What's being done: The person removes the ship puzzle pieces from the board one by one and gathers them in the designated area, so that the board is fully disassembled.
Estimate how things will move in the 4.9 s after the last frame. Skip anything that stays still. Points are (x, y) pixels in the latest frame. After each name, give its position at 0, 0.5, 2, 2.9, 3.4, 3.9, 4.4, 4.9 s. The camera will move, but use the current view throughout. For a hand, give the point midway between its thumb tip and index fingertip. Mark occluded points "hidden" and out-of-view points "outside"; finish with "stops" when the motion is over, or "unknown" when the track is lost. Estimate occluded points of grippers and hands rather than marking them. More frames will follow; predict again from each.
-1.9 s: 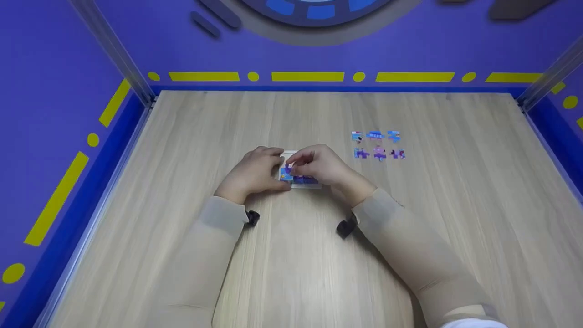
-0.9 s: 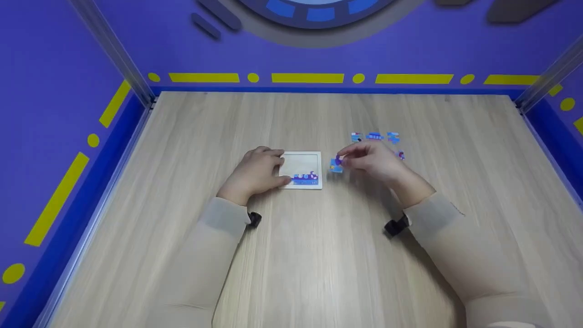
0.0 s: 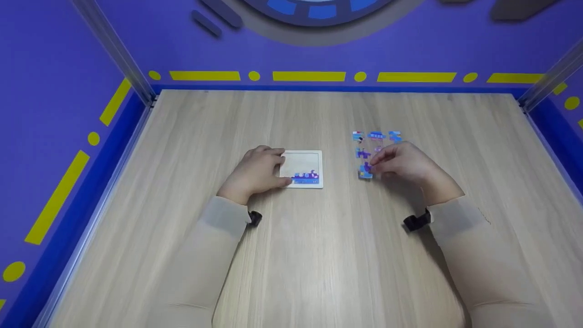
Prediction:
right hand: (374, 171) (374, 172) (371, 171) (352, 165) (313, 173) (309, 176) (308, 181) (309, 183)

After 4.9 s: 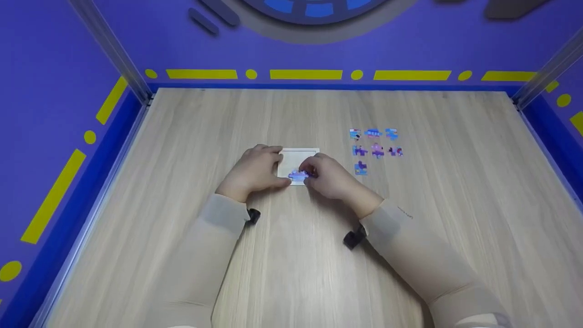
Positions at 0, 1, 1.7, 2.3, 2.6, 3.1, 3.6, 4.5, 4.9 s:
wide blue ship-hull puzzle piece: (298, 176) (298, 175) (297, 175) (303, 169) (310, 166) (346, 165) (369, 163) (380, 167) (381, 167)
right hand: (307, 180) (307, 179) (306, 177) (312, 172) (321, 168) (354, 167) (377, 162) (388, 167) (390, 168)

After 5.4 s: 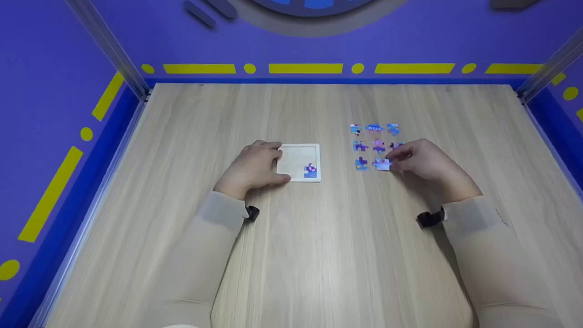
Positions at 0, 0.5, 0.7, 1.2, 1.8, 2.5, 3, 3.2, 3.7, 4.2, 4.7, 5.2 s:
right hand: (391, 166) (391, 166) (391, 166) (389, 161) (351, 159) (321, 164) (317, 167) (317, 168) (315, 170) stops

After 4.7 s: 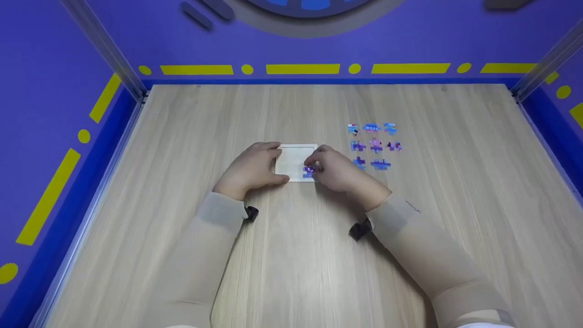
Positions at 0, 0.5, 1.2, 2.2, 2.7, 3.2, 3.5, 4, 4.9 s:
corner puzzle piece with red-white lifebuoy: (309, 171) (308, 170) (308, 170) (337, 156) (367, 154) (382, 151) (392, 152) (399, 153) (401, 161)
right hand: (313, 173) (313, 173) (312, 173) (341, 157) (369, 154) (386, 151) (398, 153) (404, 153) (406, 162)

